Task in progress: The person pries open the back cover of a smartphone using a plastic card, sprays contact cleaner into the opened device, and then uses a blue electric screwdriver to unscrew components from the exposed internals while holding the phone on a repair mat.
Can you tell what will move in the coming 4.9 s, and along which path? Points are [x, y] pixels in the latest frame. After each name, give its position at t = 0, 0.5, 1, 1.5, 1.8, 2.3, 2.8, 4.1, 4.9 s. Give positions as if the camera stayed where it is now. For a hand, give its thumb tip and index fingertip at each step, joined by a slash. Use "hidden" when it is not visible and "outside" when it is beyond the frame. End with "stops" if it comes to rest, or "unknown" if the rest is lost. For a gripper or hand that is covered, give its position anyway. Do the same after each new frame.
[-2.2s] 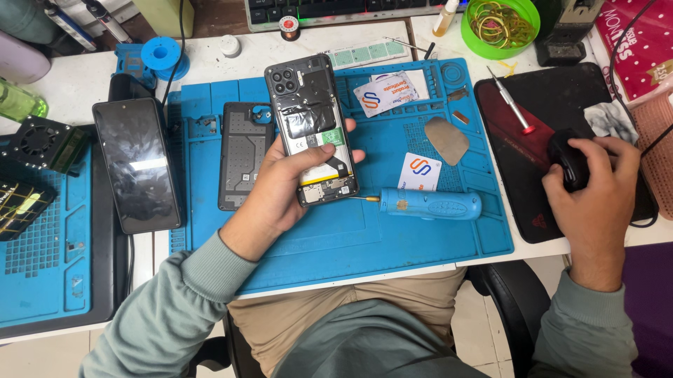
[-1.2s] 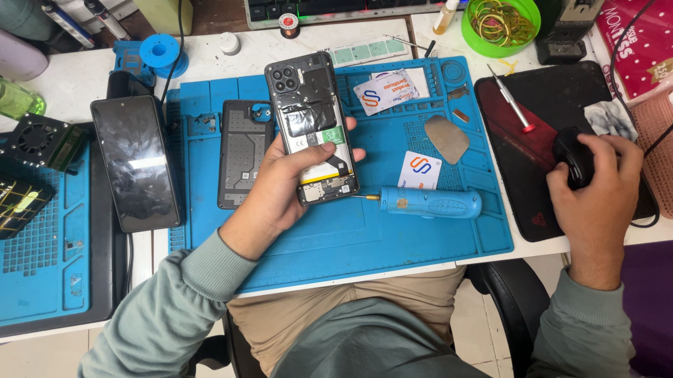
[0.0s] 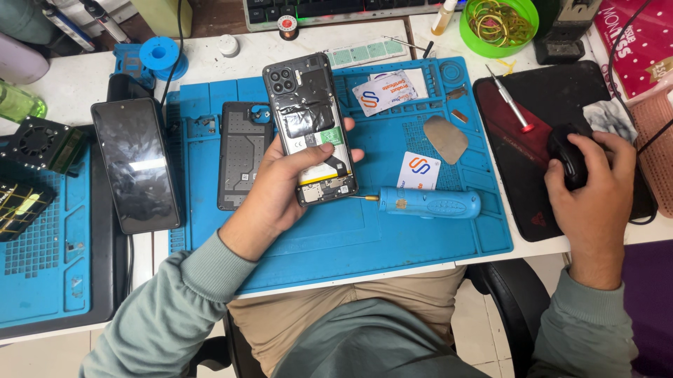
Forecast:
smartphone with exposed internals: [310, 129] [310, 130] [310, 129] [309, 128] [308, 125] [299, 123] stops
left hand: [329, 149]/[334, 112] [329, 149]/[334, 112] [329, 149]/[334, 113] [329, 148]/[334, 110] [327, 145]/[332, 105] [318, 142]/[323, 104] [313, 139]/[316, 100] stops

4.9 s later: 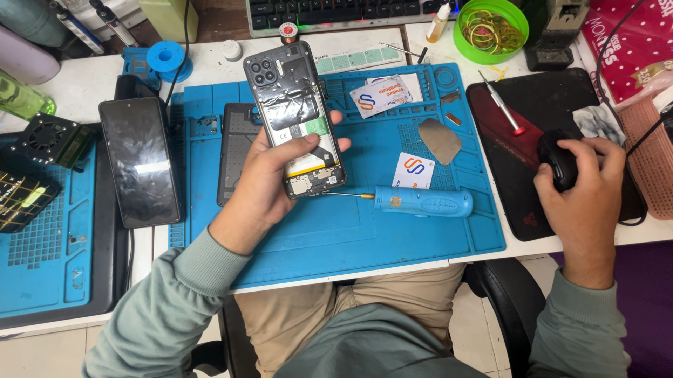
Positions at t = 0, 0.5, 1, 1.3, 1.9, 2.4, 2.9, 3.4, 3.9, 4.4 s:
smartphone with exposed internals: [294, 121] [296, 121] [295, 120] [290, 116] [211, 136] [257, 159] [276, 160] [287, 166] [320, 174] [323, 176]
blue electric screwdriver: [423, 202] [423, 202] [423, 202] [423, 202] [419, 202] [445, 225] [430, 284] [430, 283] [431, 290] [434, 284]
left hand: [315, 142]/[319, 102] [316, 140]/[320, 102] [314, 139]/[320, 101] [313, 137]/[318, 97] [263, 174]/[246, 106] [299, 208]/[290, 141] [321, 200]/[319, 150] [329, 206]/[331, 161] [355, 201]/[362, 176] [359, 205]/[367, 177]
right hand: [545, 169]/[562, 152] [545, 164]/[564, 147] [546, 168]/[564, 151] [545, 166]/[562, 148] [406, 212]/[403, 175] [454, 207]/[423, 175] [440, 266]/[394, 245] [440, 267]/[393, 241] [441, 280]/[399, 246] [445, 276]/[403, 240]

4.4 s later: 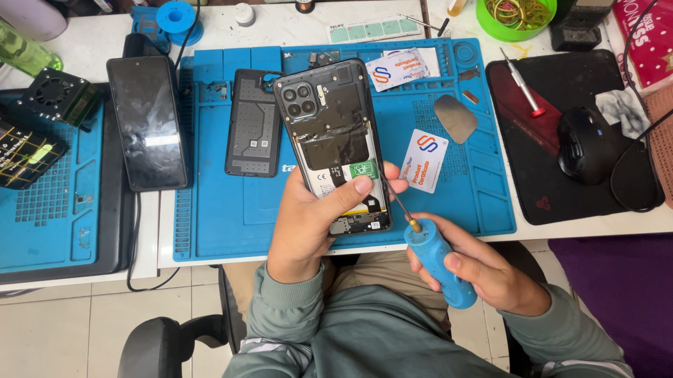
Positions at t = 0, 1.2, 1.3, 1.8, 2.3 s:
smartphone with exposed internals: [333, 148] [350, 155] [351, 156] [356, 161] [354, 153]
blue electric screwdriver: [440, 264] [446, 257] [445, 257] [445, 254] [439, 240]
left hand: [369, 179]/[378, 152] [378, 191]/[386, 150] unknown
right hand: [450, 257]/[409, 222] [456, 254]/[419, 214] [457, 254]/[419, 213] [456, 253]/[420, 211] [450, 236]/[416, 196]

